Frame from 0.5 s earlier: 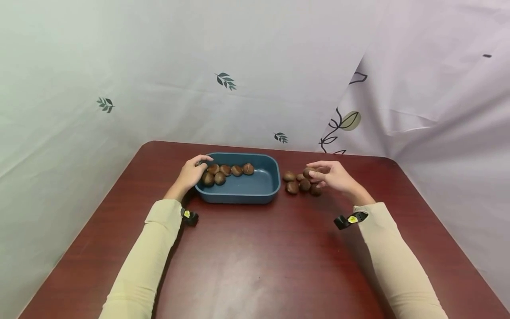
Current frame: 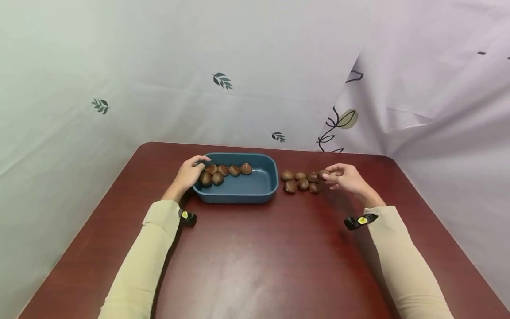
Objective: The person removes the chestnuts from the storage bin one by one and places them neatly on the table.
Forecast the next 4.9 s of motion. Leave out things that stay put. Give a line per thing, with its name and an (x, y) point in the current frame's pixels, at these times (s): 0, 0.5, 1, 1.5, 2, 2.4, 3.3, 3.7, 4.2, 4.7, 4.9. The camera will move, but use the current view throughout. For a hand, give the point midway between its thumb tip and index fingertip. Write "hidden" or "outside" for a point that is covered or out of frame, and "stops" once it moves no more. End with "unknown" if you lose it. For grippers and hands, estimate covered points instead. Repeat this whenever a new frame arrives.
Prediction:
right hand: (322, 174) (327, 175) (327, 177) (328, 179) (322, 168) (290, 162) (236, 173) (224, 176) (216, 175) (213, 176) (212, 177)

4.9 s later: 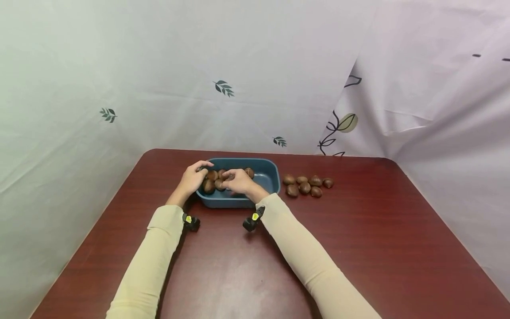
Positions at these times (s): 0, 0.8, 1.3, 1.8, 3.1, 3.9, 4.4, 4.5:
brown chestnut: (220, 184) (220, 185) (219, 187) (221, 183) (242, 179) (255, 182) (262, 182) (263, 182)
right hand: (215, 181) (211, 184) (212, 187) (214, 182) (238, 180) (251, 181) (260, 180) (262, 180)

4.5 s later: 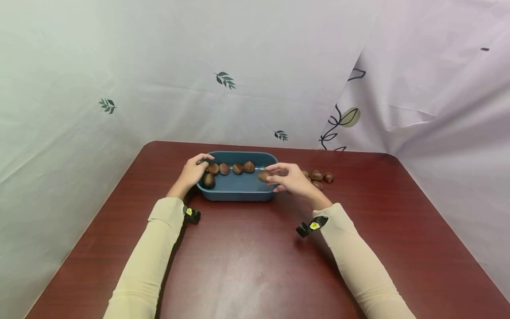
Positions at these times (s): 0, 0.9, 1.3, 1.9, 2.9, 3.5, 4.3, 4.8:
brown chestnut: (264, 176) (291, 176) (303, 178) (323, 181) (329, 187) stops
right hand: (263, 174) (292, 176) (304, 177) (325, 180) (330, 187) (331, 188) (320, 177) (279, 169)

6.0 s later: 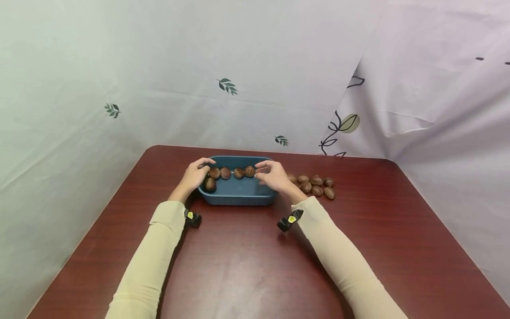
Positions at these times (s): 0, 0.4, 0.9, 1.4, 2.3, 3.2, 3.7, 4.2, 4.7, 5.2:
brown chestnut: (250, 171) (250, 171) (250, 171) (248, 172) (246, 176) (247, 172) (252, 168) (265, 171) (280, 181) (292, 192)
right hand: (252, 171) (249, 171) (245, 170) (244, 172) (241, 175) (240, 171) (247, 167) (260, 173) (277, 181) (290, 194)

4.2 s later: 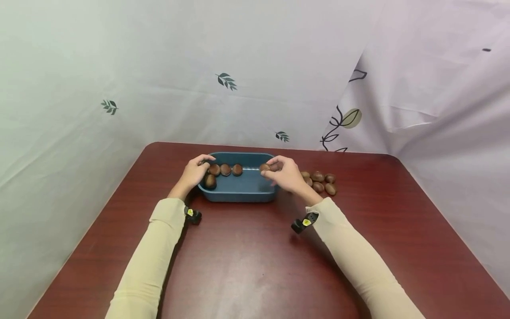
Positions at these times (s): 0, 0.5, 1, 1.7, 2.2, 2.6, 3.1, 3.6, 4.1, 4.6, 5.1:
brown chestnut: (265, 168) (280, 178) (293, 189) (295, 197) stops
right hand: (260, 171) (277, 178) (290, 191) (293, 198) (293, 197) (297, 196) (298, 185) (263, 175) (240, 170) (235, 169) (232, 167)

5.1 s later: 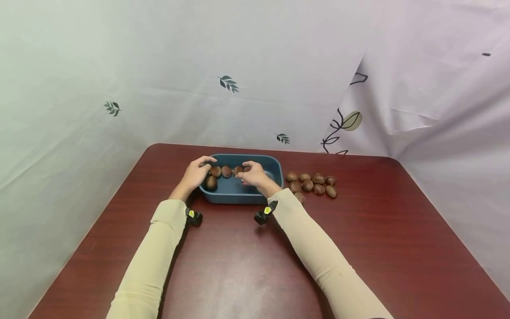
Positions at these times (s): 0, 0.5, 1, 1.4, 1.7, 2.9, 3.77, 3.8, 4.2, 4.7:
brown chestnut: (237, 171) (237, 173) (236, 173) (235, 175) (234, 179) (233, 181) (234, 169) (236, 170) (247, 174) (264, 178)
right hand: (234, 169) (234, 171) (232, 172) (230, 176) (229, 180) (225, 179) (231, 167) (232, 167) (244, 171) (262, 175)

